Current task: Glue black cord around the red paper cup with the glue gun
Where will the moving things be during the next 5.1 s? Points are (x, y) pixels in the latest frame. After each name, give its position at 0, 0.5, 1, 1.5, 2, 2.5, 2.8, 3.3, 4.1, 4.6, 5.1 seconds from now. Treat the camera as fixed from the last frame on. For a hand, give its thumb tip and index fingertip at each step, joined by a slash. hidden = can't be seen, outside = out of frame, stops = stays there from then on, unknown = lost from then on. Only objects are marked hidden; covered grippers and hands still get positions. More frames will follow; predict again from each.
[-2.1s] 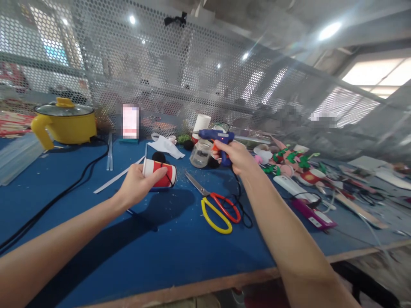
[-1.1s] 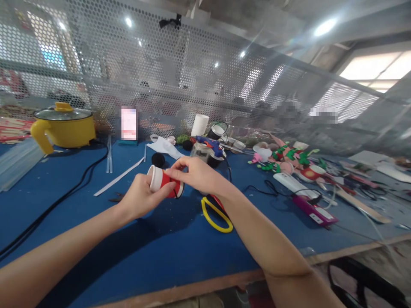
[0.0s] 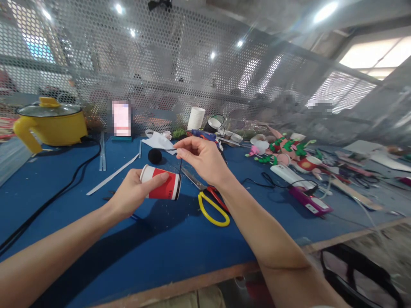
red and white paper cup: (161, 183) (160, 182) (159, 180) (158, 180) (158, 180) (157, 180) (154, 177) (157, 180) (157, 181) (161, 181) (166, 189)
black cord: (180, 173) (180, 173) (179, 173) (178, 173) (178, 173) (177, 174) (172, 171) (175, 178) (175, 178) (179, 179) (183, 186)
left hand: (170, 176)/(165, 185) (170, 176)/(163, 186) (170, 177)/(162, 187) (167, 174)/(165, 182) (167, 174)/(164, 182) (167, 170)/(164, 175) (163, 161)/(160, 168) (167, 168)/(164, 174) (167, 169)/(164, 178) (172, 176)/(172, 180) (177, 187)/(176, 194)
right hand: (177, 151)/(174, 148) (176, 156)/(171, 154) (175, 160)/(168, 157) (173, 163)/(167, 160) (172, 165)/(166, 162) (171, 166)/(165, 165) (179, 154)/(181, 164) (176, 184)/(177, 183) (176, 186)/(179, 189) (183, 170)/(183, 174) (176, 175)/(178, 177)

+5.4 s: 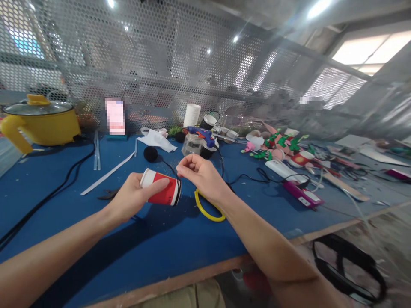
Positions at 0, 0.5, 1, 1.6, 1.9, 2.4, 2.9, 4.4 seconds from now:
left hand: (170, 182)/(170, 189) (173, 185)/(172, 195) (171, 186)/(166, 191) (171, 184)/(170, 188) (171, 180)/(169, 188) (170, 179)/(167, 188) (170, 178)/(166, 188) (164, 168)/(164, 176)
right hand: (176, 167)/(180, 168) (171, 173)/(173, 175) (177, 165)/(182, 170) (175, 169)/(179, 173) stops

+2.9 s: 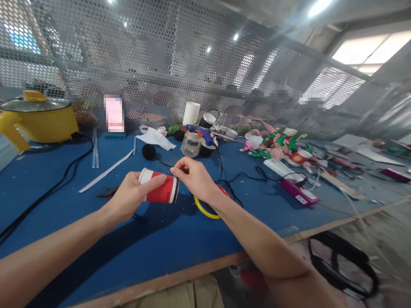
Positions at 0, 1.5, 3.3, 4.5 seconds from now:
red and white paper cup: (159, 187) (155, 180) (153, 179) (146, 172)
blue hot glue gun: (202, 133) (202, 133) (201, 133) (201, 170)
black cord: (177, 183) (174, 176) (165, 180) (159, 173)
left hand: (168, 176)/(165, 185) (162, 166)/(162, 173) (163, 173)/(159, 178) (158, 164)/(153, 172)
right hand: (171, 169)/(177, 173) (175, 164)/(178, 173) (200, 131)/(206, 136) (192, 181)/(201, 192)

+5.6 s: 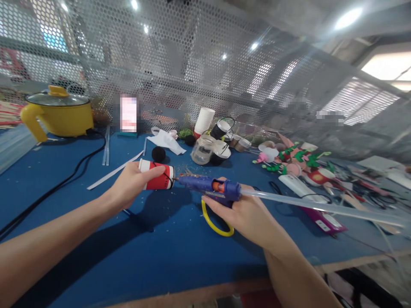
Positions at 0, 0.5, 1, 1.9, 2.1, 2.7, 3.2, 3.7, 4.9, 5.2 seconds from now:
blue hot glue gun: (214, 187) (215, 189) (218, 187) (222, 183) (221, 182) (222, 184) (222, 189) (218, 194) (223, 185) (221, 181)
black cord: (170, 179) (170, 180) (171, 181) (173, 183) (173, 184) (173, 185) (173, 182) (171, 180) (173, 184) (174, 186)
left hand: (167, 166)/(168, 174) (169, 171)/(165, 178) (171, 174)/(170, 178) (173, 180)/(171, 187) (174, 181)/(171, 189) (174, 180)/(172, 183) (172, 175)/(168, 179) (171, 171)/(167, 175) (173, 178)/(171, 182) (173, 181)/(171, 186)
right hand: (206, 197)/(208, 202) (208, 196)/(211, 202) (211, 193)/(207, 196) (215, 190)/(209, 191) (215, 191)/(209, 190) (216, 191)/(210, 193) (213, 196)/(213, 200) (209, 200)/(218, 207) (216, 190)/(211, 193) (217, 190)/(210, 188)

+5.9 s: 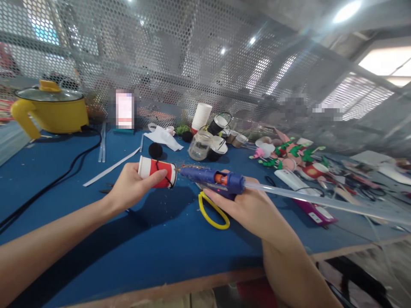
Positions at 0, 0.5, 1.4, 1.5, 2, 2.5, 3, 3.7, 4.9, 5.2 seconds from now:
red and white paper cup: (157, 173) (154, 172) (159, 173) (158, 173) (151, 166) (153, 168) (160, 175) stops
blue hot glue gun: (218, 181) (212, 188) (217, 173) (217, 169) (228, 133) (211, 133) stops
black cord: (169, 180) (167, 176) (170, 182) (169, 181) (164, 170) (165, 172) (171, 182) (180, 171) stops
left hand: (169, 173)/(168, 177) (165, 167)/(163, 173) (169, 179)/(167, 186) (169, 177)/(166, 183) (163, 165)/(160, 169) (164, 166)/(160, 173) (171, 177)/(170, 181) (171, 171)/(169, 175) (174, 178)/(172, 181) (173, 177)/(170, 177)
right hand: (208, 187)/(208, 190) (207, 194)/(207, 200) (207, 183)/(207, 185) (205, 182)/(211, 187) (219, 138)/(220, 144) (205, 131)/(205, 139) (176, 152)/(179, 157) (180, 153)/(181, 147) (181, 158)/(176, 155) (180, 159)/(175, 157)

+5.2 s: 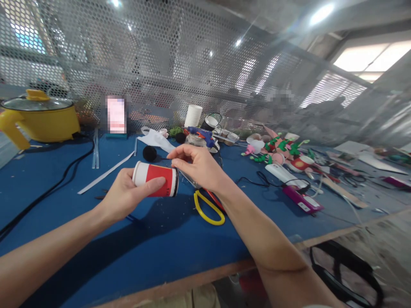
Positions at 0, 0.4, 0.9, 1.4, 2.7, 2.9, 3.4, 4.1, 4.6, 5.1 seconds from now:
red and white paper cup: (155, 180) (155, 180) (154, 181) (154, 182) (156, 181) (155, 180) (152, 179) (161, 182) (158, 184) (160, 189)
black cord: (177, 174) (176, 174) (175, 176) (174, 176) (176, 175) (175, 174) (171, 176) (181, 181) (175, 182) (176, 189)
left hand: (167, 179)/(165, 179) (166, 177)/(163, 178) (165, 174)/(161, 174) (166, 174)/(161, 175) (166, 177)/(165, 177) (166, 175)/(165, 176) (164, 170)/(164, 172) (171, 192)/(172, 188) (168, 174)/(170, 179) (171, 185)/(170, 190)
right hand: (174, 162)/(168, 159) (173, 163)/(168, 161) (172, 164)/(167, 162) (172, 165)/(167, 164) (171, 163)/(165, 163) (172, 159)/(168, 160) (201, 146)/(192, 156) (180, 171)/(184, 179) (177, 176)/(177, 188) (181, 175)/(161, 177)

